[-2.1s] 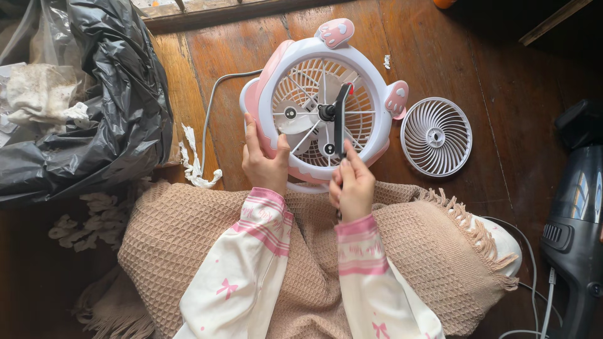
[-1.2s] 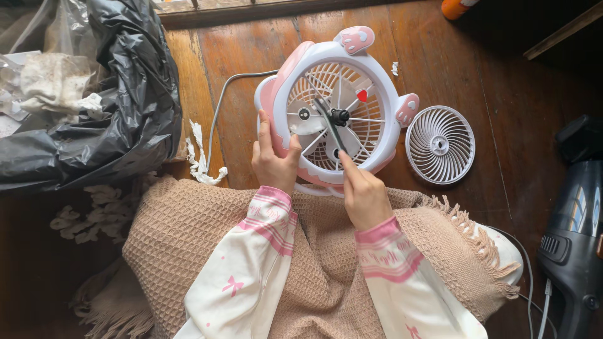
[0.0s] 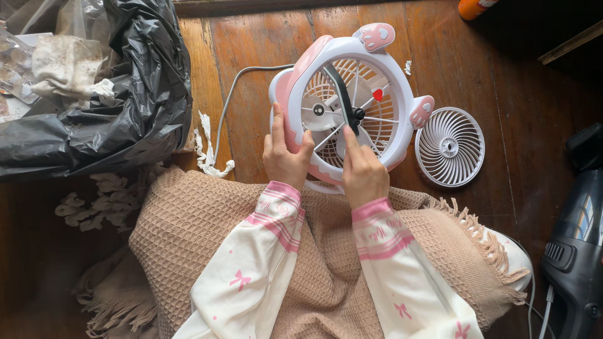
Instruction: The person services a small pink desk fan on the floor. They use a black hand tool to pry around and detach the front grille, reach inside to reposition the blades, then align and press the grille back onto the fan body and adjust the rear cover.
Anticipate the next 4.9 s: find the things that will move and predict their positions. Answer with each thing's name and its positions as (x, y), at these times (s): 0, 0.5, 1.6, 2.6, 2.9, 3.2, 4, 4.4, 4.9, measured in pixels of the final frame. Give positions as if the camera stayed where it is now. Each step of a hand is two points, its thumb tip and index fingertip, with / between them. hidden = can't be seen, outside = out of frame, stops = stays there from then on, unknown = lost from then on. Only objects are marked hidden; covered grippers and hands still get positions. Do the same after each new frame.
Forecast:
black crevice brush: (349, 115) (347, 126) (356, 133) (343, 121) (363, 143) (358, 150) (343, 152) (342, 156) (343, 159)
right hand: (350, 153)/(348, 128) (348, 165)/(346, 141) (356, 168)/(355, 143) (346, 151)/(347, 128) (364, 177)/(366, 154) (359, 181)/(361, 158) (347, 192)/(345, 165) (347, 195)/(344, 166) (348, 196)/(344, 170)

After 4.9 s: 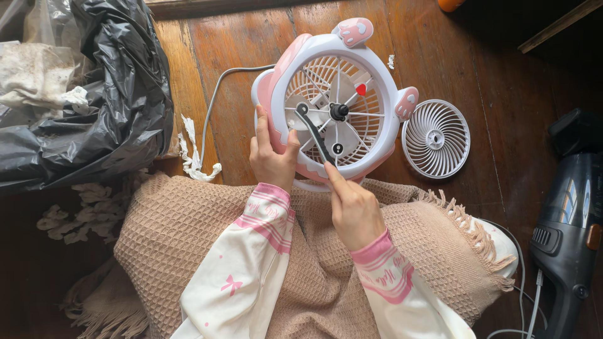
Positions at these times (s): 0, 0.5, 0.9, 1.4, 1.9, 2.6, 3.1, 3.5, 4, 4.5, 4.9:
black crevice brush: (324, 153) (351, 145) (350, 147) (357, 191) (373, 151) (367, 163) (375, 161) (361, 168) (381, 189) (343, 185) (445, 90)
left hand: (296, 133)/(258, 106) (290, 138)/(254, 112) (287, 138)/(251, 111) (293, 135)/(255, 108) (301, 132)/(263, 106) (303, 131)/(265, 104) (299, 131)/(261, 105) (300, 135)/(265, 106) (283, 130)/(260, 108) (276, 131)/(258, 112) (279, 128)/(243, 120)
right hand: (331, 189)/(326, 163) (355, 171)/(358, 148) (355, 177)/(357, 155) (374, 222)/(367, 198) (401, 185)/(376, 159) (403, 191)/(374, 174) (400, 189)/(383, 166) (376, 186)/(367, 174) (408, 222)/(392, 191) (368, 202)/(349, 186) (422, 107)/(420, 122)

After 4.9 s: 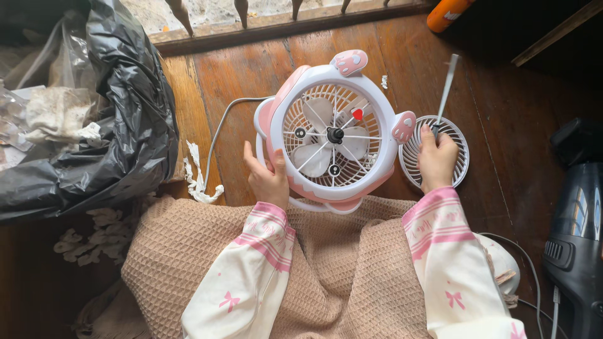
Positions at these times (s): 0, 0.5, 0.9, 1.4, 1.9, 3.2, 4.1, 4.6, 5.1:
pink and white desk fan: (328, 134) (324, 135) (306, 97) (318, 117) (314, 135) (307, 133) stops
black crevice brush: (442, 107) (428, 120) (400, 116) (410, 119) (384, 143) (345, 168) (345, 171) (336, 168) (341, 174)
left hand: (281, 149)/(247, 142) (277, 145)/(261, 154) (311, 141)/(286, 142) (330, 178)/(323, 178) (317, 198)/(316, 196) (313, 135)/(305, 114) (310, 138)/(304, 117) stops
right hand: (421, 124)/(419, 138) (397, 133)/(408, 144) (388, 124)/(378, 128) (390, 131)/(392, 141) (361, 151)/(368, 166) (352, 191)/(339, 198) (343, 192)/(332, 202) (342, 196)/(332, 209) (341, 198)/(330, 210)

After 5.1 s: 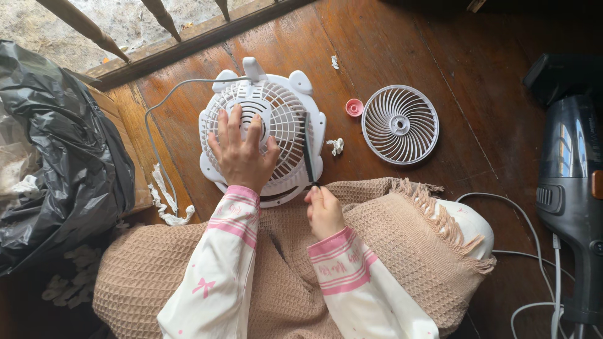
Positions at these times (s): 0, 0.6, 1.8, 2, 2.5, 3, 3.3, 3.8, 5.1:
black crevice brush: (309, 165) (300, 162) (311, 153) (302, 154) (319, 167) (312, 171) (309, 171) (308, 169) (311, 165)
left hand: (270, 140)/(258, 119) (266, 139)/(255, 119) (268, 146)/(258, 124) (267, 147)/(259, 126) (271, 137)/(250, 118) (281, 146)/(263, 119) (282, 148)/(264, 121) (282, 149)/(266, 122) (287, 156)/(273, 129)

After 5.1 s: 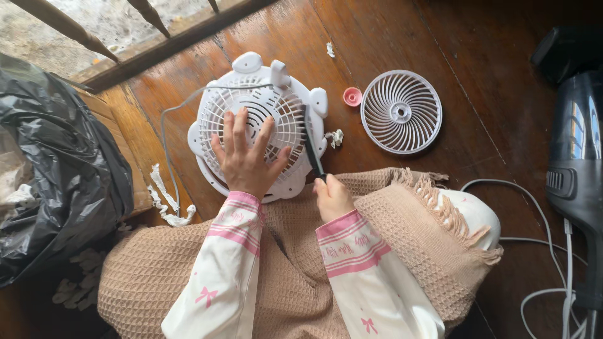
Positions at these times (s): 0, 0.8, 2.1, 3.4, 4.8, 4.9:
black crevice brush: (314, 156) (309, 160) (302, 165) (314, 164) (321, 157) (326, 158)
right hand: (318, 180)/(318, 192) (316, 184)/(317, 196) (309, 190)/(309, 202) (315, 188)/(315, 199) (323, 187)/(323, 199) (326, 181)/(326, 193)

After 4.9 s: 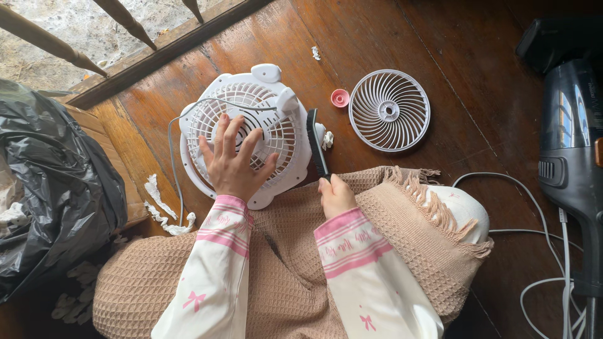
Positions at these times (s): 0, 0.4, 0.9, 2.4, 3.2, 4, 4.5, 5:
black crevice brush: (319, 158) (308, 163) (307, 163) (302, 169) (301, 168) (310, 162) (314, 153) (317, 149)
left hand: (273, 156)/(259, 133) (271, 156)/(257, 133) (274, 155)/(259, 133) (274, 155)/(259, 132) (277, 152)/(260, 131) (255, 148)/(225, 124) (286, 138)/(270, 112) (287, 140)/(271, 114)
right hand: (320, 181)/(321, 193) (313, 183)/(319, 192) (311, 183)/(317, 193) (296, 185)/(300, 194) (292, 181)/(291, 187) (313, 186)/(308, 191) (319, 177)/(324, 180) (324, 171)/(332, 177)

